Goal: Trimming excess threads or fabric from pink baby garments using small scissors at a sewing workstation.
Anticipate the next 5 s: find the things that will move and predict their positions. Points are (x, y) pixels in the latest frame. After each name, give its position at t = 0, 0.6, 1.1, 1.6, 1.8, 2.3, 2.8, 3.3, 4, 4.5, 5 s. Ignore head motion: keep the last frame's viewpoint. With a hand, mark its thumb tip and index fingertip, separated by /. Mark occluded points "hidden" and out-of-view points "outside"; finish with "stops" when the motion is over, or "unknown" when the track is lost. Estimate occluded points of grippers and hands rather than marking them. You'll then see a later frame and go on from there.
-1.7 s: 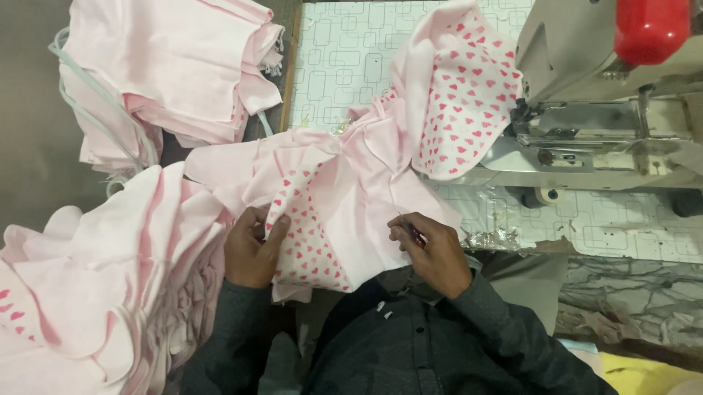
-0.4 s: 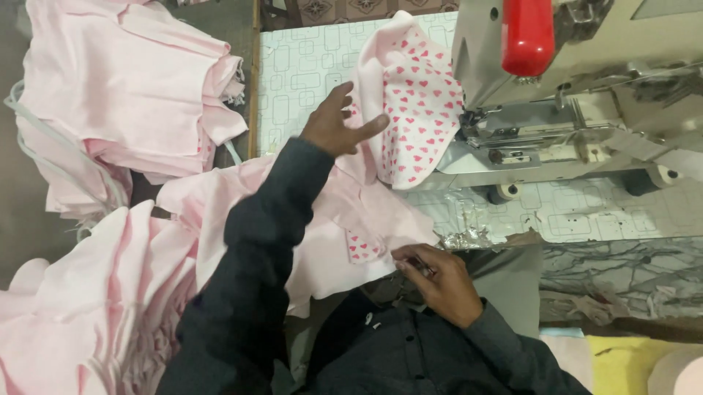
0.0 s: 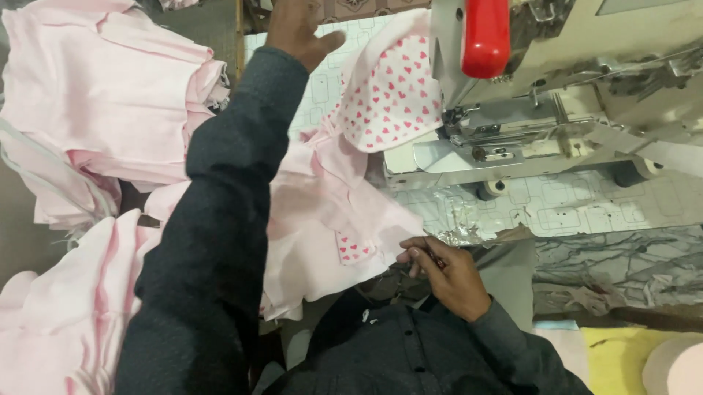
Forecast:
red-handled thread snips: (433, 258) (419, 249) (329, 230) (340, 223) (410, 220) (493, 196) (502, 191) (485, 184) (432, 233) (417, 232) (434, 216)
pink baby garment with heart-print panels: (313, 230) (270, 227) (283, 244) (295, 243) (340, 229) (419, 203) (435, 205) (409, 194) (413, 191) (411, 186) (408, 181)
right hand: (415, 256)/(402, 246) (405, 253)/(402, 237) (325, 246)/(327, 216) (323, 236)/(336, 199) (377, 230)/(377, 201) (455, 197)/(457, 192) (468, 186)/(464, 187) (456, 180)/(449, 184) (394, 225)/(401, 233) (387, 222)/(392, 229) (397, 206)/(401, 217)

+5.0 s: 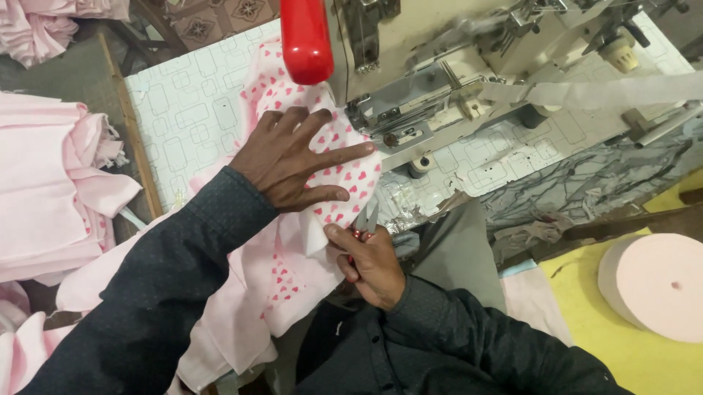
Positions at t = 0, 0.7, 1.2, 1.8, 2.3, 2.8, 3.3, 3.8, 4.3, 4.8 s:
red-handled thread snips: (365, 223) (417, 182) (417, 169) (367, 249) (309, 243) (238, 248) (258, 267) (252, 262) (256, 254) (245, 266)
pink baby garment with heart-print panels: (267, 75) (267, 75) (252, 69) (145, 207) (158, 210) (137, 222) (147, 221) (150, 225) (144, 233) (138, 238)
pink baby garment with heart-print panels: (313, 208) (315, 202) (306, 190) (293, 218) (291, 210) (286, 199) (305, 210) (307, 208) (300, 204) (293, 201)
left hand: (347, 196)/(366, 147) (293, 138)/(295, 112) (214, 123)/(220, 107) (202, 259)/(192, 226) (219, 263)/(166, 216) (218, 252)/(209, 239) (226, 254)/(220, 243) (235, 261)/(227, 252) (221, 268)/(215, 255) (236, 274)/(232, 261)
right hand: (325, 225)/(333, 234) (379, 186)/(388, 179) (379, 161)/(411, 150) (350, 266)/(340, 231) (285, 258)/(275, 226) (242, 261)/(241, 244) (250, 245)/(238, 257) (246, 241)/(241, 252) (256, 265)/(259, 246) (247, 280)/(249, 260)

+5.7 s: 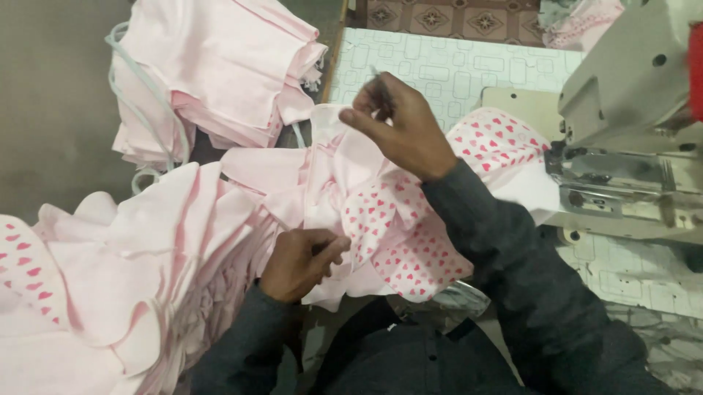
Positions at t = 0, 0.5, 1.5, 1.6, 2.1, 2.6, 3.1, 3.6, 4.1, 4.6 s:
red-handled thread snips: (381, 90) (330, 125) (161, 55) (52, 143) (168, 305) (185, 320) (265, 336) (351, 354) (543, 304) (534, 266)
pink baby garment with heart-print panels: (351, 181) (349, 194) outside outside outside (70, 356) outside (320, 202) stops
pink baby garment with heart-print panels: (478, 176) (478, 176) (478, 176) (478, 176) (478, 176) (478, 176) (478, 176) (478, 176) (478, 176) (480, 203)
left hand: (344, 238)/(343, 253) (346, 177)/(334, 203) outside outside outside/(120, 376) (88, 246)/(128, 225) outside (253, 360)/(267, 345) (366, 243)/(391, 250) (411, 214)/(423, 219)
right hand: (350, 116)/(361, 101) (341, 157)/(344, 142) (142, 63)/(129, 59) (66, 149)/(10, 140) (192, 279)/(158, 293) (178, 288)/(164, 302) (192, 295)/(201, 307) (349, 336)/(312, 369) (548, 294)/(524, 287) (493, 270)/(507, 261)

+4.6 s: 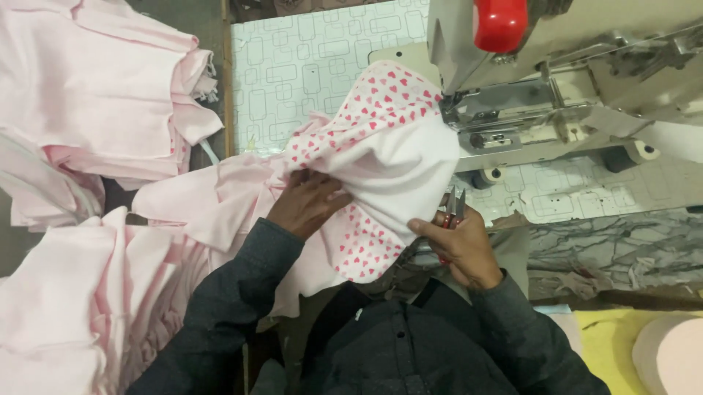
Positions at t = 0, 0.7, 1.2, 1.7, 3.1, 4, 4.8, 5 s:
red-handled thread snips: (454, 214) (489, 189) (486, 198) (499, 196) (506, 175) (516, 170) (468, 207) (447, 200)
pink baby garment with heart-print panels: (384, 170) (393, 208) (390, 188) (384, 168) (399, 157) (375, 146) (392, 184) (404, 165)
left hand: (331, 199)/(343, 200) (315, 309)/(317, 305) (300, 277)/(327, 270) (310, 232)/(336, 228) (446, 242)/(457, 236) (333, 201)/(334, 198) (411, 308)/(402, 287) (439, 244)/(419, 238)
right hand: (418, 229)/(430, 216) (453, 194)/(464, 186) (453, 205)/(455, 178) (460, 204)/(460, 175) (462, 162)/(485, 176) (476, 160)/(493, 170) (438, 208)/(428, 198) (417, 200)/(428, 208)

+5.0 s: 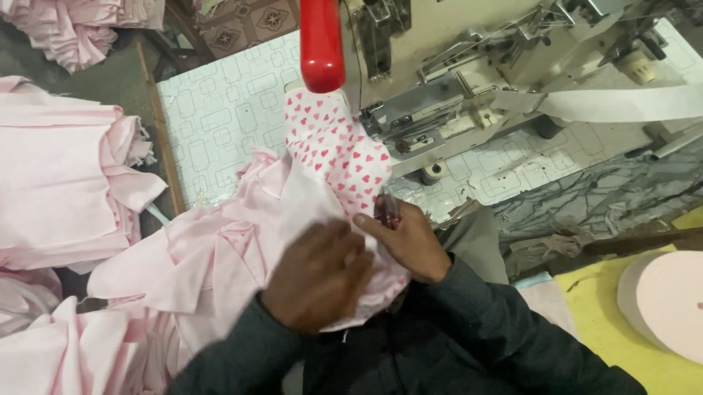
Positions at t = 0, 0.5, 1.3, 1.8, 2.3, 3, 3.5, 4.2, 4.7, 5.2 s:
red-handled thread snips: (388, 212) (423, 210) (422, 180) (433, 197) (447, 194) (386, 206) (425, 180) (363, 230) (297, 246) (329, 251)
pink baby garment with heart-print panels: (330, 192) (349, 230) (340, 200) (345, 193) (336, 171) (311, 151) (317, 144) (300, 125) (298, 117) (298, 117)
pink baby garment with heart-print panels: hidden hidden hidden hidden hidden hidden hidden (283, 250) (224, 283) (157, 317)
left hand: (383, 260)/(364, 258) (368, 179)/(373, 153) (312, 103)/(304, 91) (335, 205)/(370, 198) (372, 178)/(321, 138) (362, 183)/(375, 148) (358, 189)/(355, 157) (298, 103)/(281, 93) (204, 242)/(191, 231) (128, 316)/(95, 288)
right hand: (359, 219)/(372, 224) (391, 213)/(383, 218) (384, 177)/(393, 174) (399, 198)/(408, 195) (408, 187)/(414, 185) (353, 199)/(369, 217) (388, 175)/(389, 179) (338, 235)/(334, 244) (288, 253)/(282, 247) (315, 261)/(301, 256)

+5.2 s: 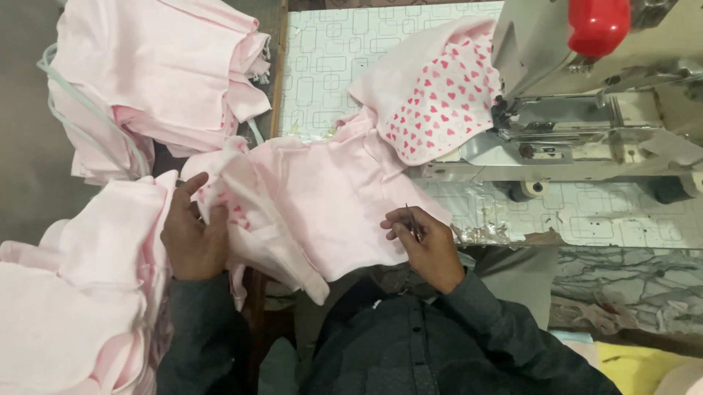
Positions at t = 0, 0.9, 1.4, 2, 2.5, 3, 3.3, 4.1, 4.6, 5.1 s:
red-handled thread snips: (414, 225) (393, 183) (340, 93) (407, 284) (360, 242) (378, 199) (473, 199) (555, 209) (564, 205) (530, 219)
pink baby garment with heart-print panels: (258, 219) (328, 232) (309, 211) (311, 206) (311, 206) (313, 214) (379, 195) (484, 212) (492, 207) (491, 186)
left hand: (219, 210)/(203, 174) (253, 228)/(242, 188) (253, 230)/(226, 199) (393, 103)/(413, 127) (292, 144)/(313, 134) (292, 175)/(291, 165) (388, 80)/(375, 94) (494, 162)/(501, 142) (505, 141)/(500, 123) (476, 157)/(482, 131)
right hand: (396, 229)/(386, 220) (381, 203)/(373, 151) (348, 122)/(349, 92) (396, 297)/(391, 294) (341, 251)/(342, 236) (354, 210)/(354, 203) (448, 203)/(439, 190) (515, 203)/(512, 199) (529, 190)/(517, 185) (506, 199)/(498, 202)

